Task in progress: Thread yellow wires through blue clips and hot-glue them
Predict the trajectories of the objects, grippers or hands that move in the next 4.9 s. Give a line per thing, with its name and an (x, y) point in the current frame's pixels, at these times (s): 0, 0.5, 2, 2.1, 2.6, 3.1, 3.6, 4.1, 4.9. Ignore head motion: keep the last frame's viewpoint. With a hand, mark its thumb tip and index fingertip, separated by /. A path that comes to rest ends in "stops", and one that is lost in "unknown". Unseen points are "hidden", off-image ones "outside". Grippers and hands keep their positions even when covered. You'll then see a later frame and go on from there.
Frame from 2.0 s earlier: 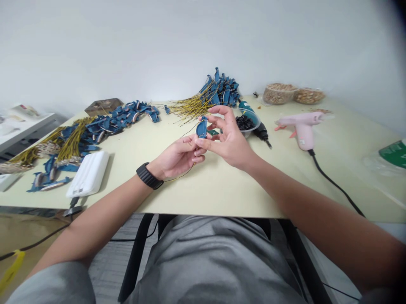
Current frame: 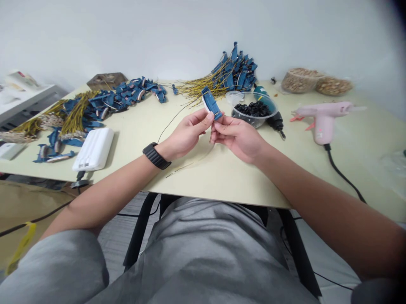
blue clip with two yellow wires: (211, 104) (208, 104) (199, 98) (205, 102) (209, 108) (219, 121) stops
left hand: (220, 109)/(220, 118) (219, 110)/(219, 114) (207, 103)/(208, 108) (213, 110)/(214, 114) (219, 124)/(219, 121) (227, 136)/(219, 139) (227, 138)/(220, 141) (228, 142)/(220, 140) (227, 141)/(221, 139)
right hand: (209, 127)/(214, 128) (215, 113)/(222, 125) (208, 116)/(215, 120) (209, 114)/(217, 114) (209, 117)/(215, 114) (216, 119)/(220, 125) (218, 123)/(222, 129) stops

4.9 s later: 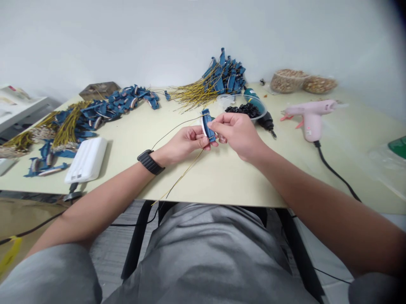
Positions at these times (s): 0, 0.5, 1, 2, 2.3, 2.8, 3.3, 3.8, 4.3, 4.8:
left hand: (217, 145)/(213, 143) (219, 146)/(212, 144) (222, 146)/(209, 146) (219, 142)/(204, 149) (220, 138)/(206, 145) (219, 138)/(212, 140) (219, 140)/(217, 139) (218, 141)/(216, 140) stops
right hand: (206, 125)/(213, 132) (202, 125)/(215, 131) (210, 126)/(217, 131) (214, 128)/(217, 131) (214, 127)/(217, 131) (212, 124)/(219, 129) (209, 123)/(216, 127) (209, 122)/(215, 128) (210, 122)/(216, 128) (207, 125)/(215, 130)

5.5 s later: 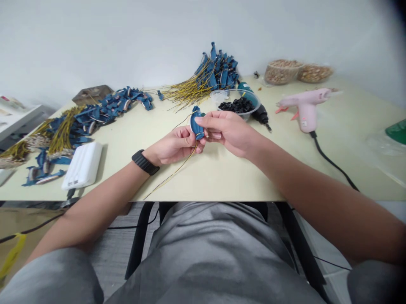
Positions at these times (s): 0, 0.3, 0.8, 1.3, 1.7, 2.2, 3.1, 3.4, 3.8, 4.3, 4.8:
blue clip with two yellow wires: (197, 123) (198, 122) (200, 122) (208, 115) (206, 118) (206, 122) (206, 123) (204, 125) stops
left hand: (202, 138)/(203, 139) (202, 132)/(201, 138) (211, 139)/(208, 137) (208, 150)/(212, 144) (191, 124)/(185, 123) (206, 134)/(203, 118) (209, 134)/(201, 119) (208, 133)/(202, 115) stops
right hand: (184, 118)/(205, 127) (185, 115)/(205, 126) (196, 121)/(202, 126) (209, 115)/(213, 120) (211, 119)/(214, 121) (212, 121)/(211, 125) (213, 121)/(211, 126) (211, 123)/(209, 128) (209, 125)/(208, 128) (207, 125)/(207, 128) (207, 127)/(208, 121)

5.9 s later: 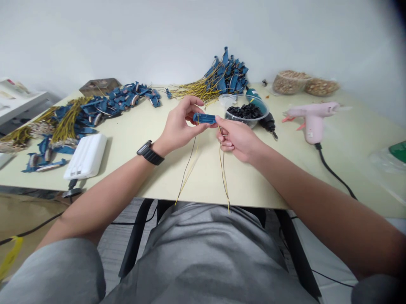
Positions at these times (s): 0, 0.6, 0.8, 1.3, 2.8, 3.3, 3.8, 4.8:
left hand: (211, 127)/(202, 107) (212, 132)/(208, 116) (212, 133)/(210, 119) (209, 131)/(210, 122) (216, 135)/(214, 116) (216, 132)/(212, 114) (216, 130)/(211, 115) (216, 129)/(208, 115)
right hand: (212, 114)/(213, 127) (210, 121)/(213, 130) (209, 123)/(214, 131) (208, 123)/(216, 131) (210, 120)/(214, 124) stops

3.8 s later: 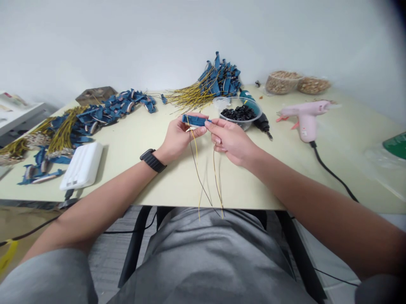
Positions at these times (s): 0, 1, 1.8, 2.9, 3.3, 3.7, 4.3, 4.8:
left hand: (210, 133)/(205, 119) (209, 133)/(201, 119) (205, 128)/(198, 116) (207, 134)/(203, 120) (207, 135)/(203, 119) (207, 131)/(202, 119) (208, 130)/(201, 119) (206, 128)/(199, 116)
right hand: (203, 121)/(207, 126) (203, 122)/(207, 127) (203, 123)/(212, 131) (209, 129)/(210, 126) (211, 127)/(211, 129) (210, 128)/(212, 130) (210, 128)/(212, 131) (208, 130)/(210, 133)

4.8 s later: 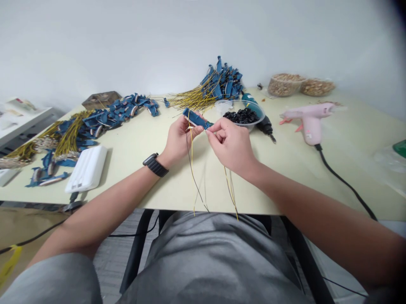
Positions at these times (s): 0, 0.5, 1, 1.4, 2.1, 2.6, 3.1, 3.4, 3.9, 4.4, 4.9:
blue clip with two yellow wires: (196, 118) (196, 118) (196, 119) (196, 119) (196, 118) (196, 119) (195, 118) (194, 117) (198, 124) (198, 135) (203, 147)
left hand: (208, 132)/(201, 120) (208, 133)/(201, 122) (208, 133)/(202, 121) (206, 133)/(201, 118) (205, 133)/(200, 117) (206, 132)/(200, 118) (204, 130)/(199, 117) (206, 130)/(199, 115) (210, 132)/(207, 121) (205, 134)/(207, 128) (204, 143)/(209, 135)
right hand: (210, 134)/(213, 137) (210, 135)/(212, 137) (210, 135)/(212, 137) (210, 135)/(212, 137) (209, 135)/(212, 137) (209, 135)/(212, 137) (208, 134)/(211, 136) (203, 126)/(212, 131) (200, 125)/(207, 135) (204, 127)/(211, 136) (201, 133)/(211, 137)

